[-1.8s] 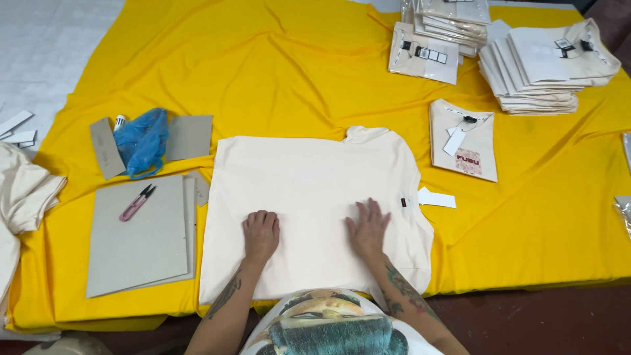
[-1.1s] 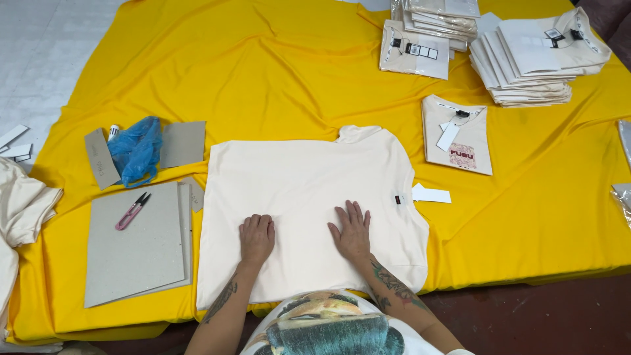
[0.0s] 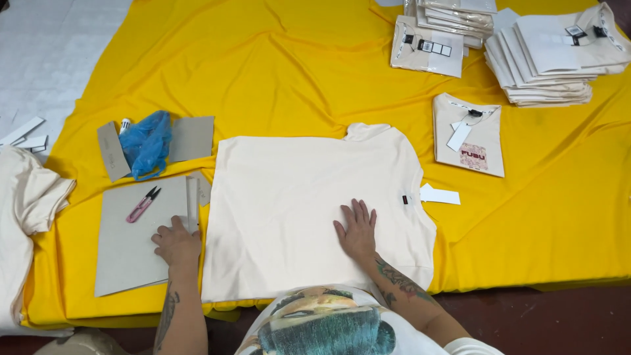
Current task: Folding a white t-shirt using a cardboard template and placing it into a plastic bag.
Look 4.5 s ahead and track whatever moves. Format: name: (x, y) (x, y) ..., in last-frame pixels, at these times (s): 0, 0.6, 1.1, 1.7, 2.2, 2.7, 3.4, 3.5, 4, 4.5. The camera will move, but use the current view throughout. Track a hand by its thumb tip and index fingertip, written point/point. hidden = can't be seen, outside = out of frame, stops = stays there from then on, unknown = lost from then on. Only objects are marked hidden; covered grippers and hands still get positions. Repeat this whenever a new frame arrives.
white t-shirt: (317, 215) (317, 215) (317, 215) (317, 215) (317, 215) (317, 215) (323, 200) (322, 200) (320, 202) (316, 205)
gray cardboard template sheet: (143, 235) (144, 234) (143, 237) (301, 221) (328, 239) (346, 228) (345, 233) stops
left hand: (196, 232)/(174, 220) (191, 232)/(175, 233) (181, 230)/(174, 234) (304, 269)/(313, 268) (304, 222)/(303, 205) (328, 199)/(330, 193) stops
right hand: (335, 221)/(342, 207) (335, 220)/(342, 207) (336, 222)/(344, 207) (345, 211)/(337, 219) (365, 250)/(360, 245) (415, 243)/(413, 241) (410, 200)/(411, 202) (408, 199)/(411, 202) (420, 199)/(420, 202) (445, 198)/(435, 202)

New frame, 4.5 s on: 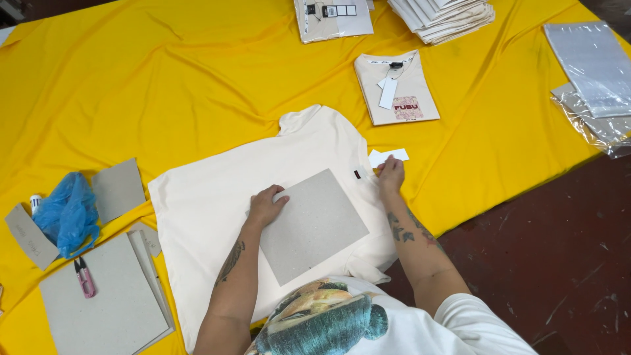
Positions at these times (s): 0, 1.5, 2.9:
gray cardboard template sheet: (310, 226) (334, 185) (335, 180)
left hand: (287, 196)/(283, 191) (311, 160)/(312, 155) (312, 158)/(315, 152)
right hand: (392, 155)/(385, 161) (378, 216)/(378, 216) (329, 192)/(332, 174)

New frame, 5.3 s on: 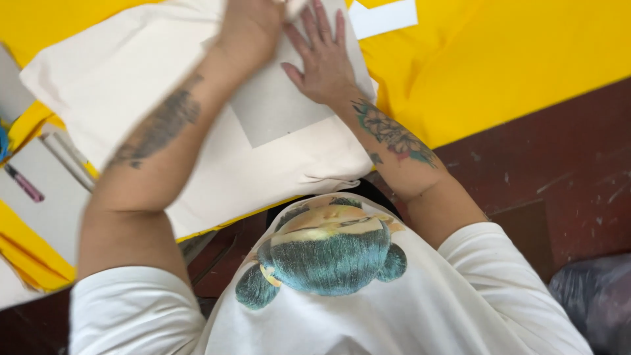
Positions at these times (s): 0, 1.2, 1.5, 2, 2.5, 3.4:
white t-shirt: (222, 118) (223, 127) (234, 126) (228, 127) (232, 135) (240, 135)
left hand: (286, 44)/(287, 25) (37, 120)/(39, 119) (78, 167)/(79, 155) (73, 115)/(63, 116) (133, 149)/(132, 142) (302, 90)/(311, 79)
right hand: (280, 64)/(287, 22) (326, 30)/(338, 44) (322, 41)/(318, 20) (294, 33)/(306, 36) (313, 28)/(323, 33) (330, 33)/(339, 31)

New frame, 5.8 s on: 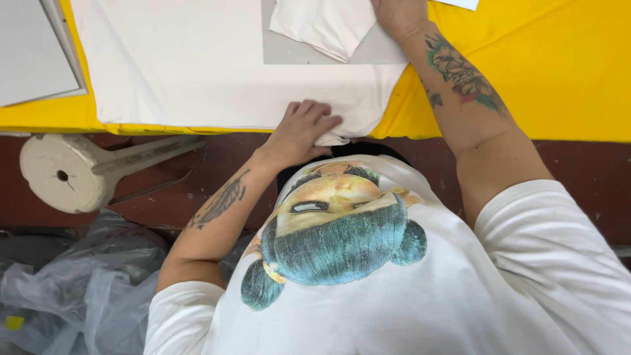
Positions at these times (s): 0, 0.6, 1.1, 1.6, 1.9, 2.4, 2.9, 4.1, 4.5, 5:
white t-shirt: (242, 59) (219, 19) outside outside outside outside outside outside outside outside
left hand: (331, 154)/(340, 121) outside (261, 51)/(255, 2) (63, 2)/outside (87, 13)/(92, 15) outside outside outside outside outside

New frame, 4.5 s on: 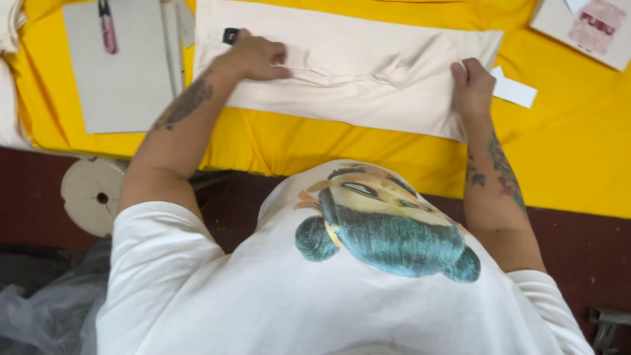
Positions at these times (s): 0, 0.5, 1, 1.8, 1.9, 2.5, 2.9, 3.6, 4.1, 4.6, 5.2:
white t-shirt: (340, 69) (339, 74) (336, 72) (332, 71) (333, 76) (339, 73) (338, 70) (337, 68) (341, 85) (336, 81) (333, 74)
left hand: (293, 75)/(280, 64) (173, 39)/(181, 35) (203, 29)/(212, 34) (448, 62)/(429, 51) (449, 79)/(442, 65) (445, 67)/(448, 62) (443, 71)/(441, 68) (447, 73)/(444, 69) (342, 86)/(341, 73) unknown
right hand: (457, 63)/(459, 70) (457, 66)/(458, 75) (455, 65)/(457, 74) (458, 63)/(458, 71) (455, 66)/(452, 74) (454, 64)/(449, 69) (454, 106)/(468, 96) (456, 81)/(475, 62) (438, 87)/(457, 80) (362, 94)/(372, 79) (361, 73)/(369, 72)

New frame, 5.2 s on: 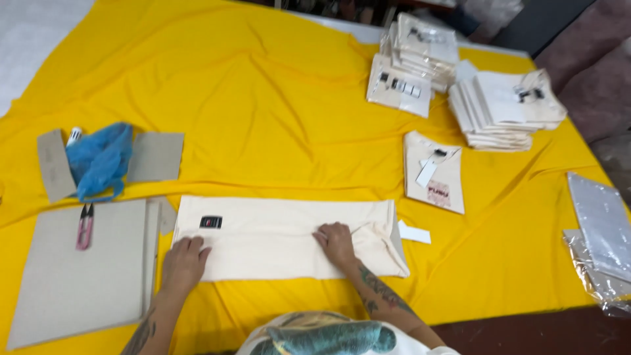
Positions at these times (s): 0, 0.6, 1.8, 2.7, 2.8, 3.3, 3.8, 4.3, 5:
white t-shirt: (288, 239) (290, 241) (356, 238) (373, 241) (373, 241) (373, 241) (361, 239) (379, 241) (376, 244)
left hand: (209, 247)/(201, 240) (194, 251)/(171, 237) (429, 242)/(421, 222) (365, 261)/(366, 240) (366, 263)/(367, 242) (368, 264)/(367, 242) (378, 262)/(374, 243) (374, 259)/(372, 240) (334, 232)/(325, 225)
right hand: (313, 234)/(319, 233) (285, 273)/(287, 248) (348, 292)/(350, 266) (368, 278)/(367, 273) (377, 261)/(378, 252) (382, 250)/(391, 230) (421, 238)/(427, 239) (376, 244)/(382, 229) (378, 244)/(381, 230)

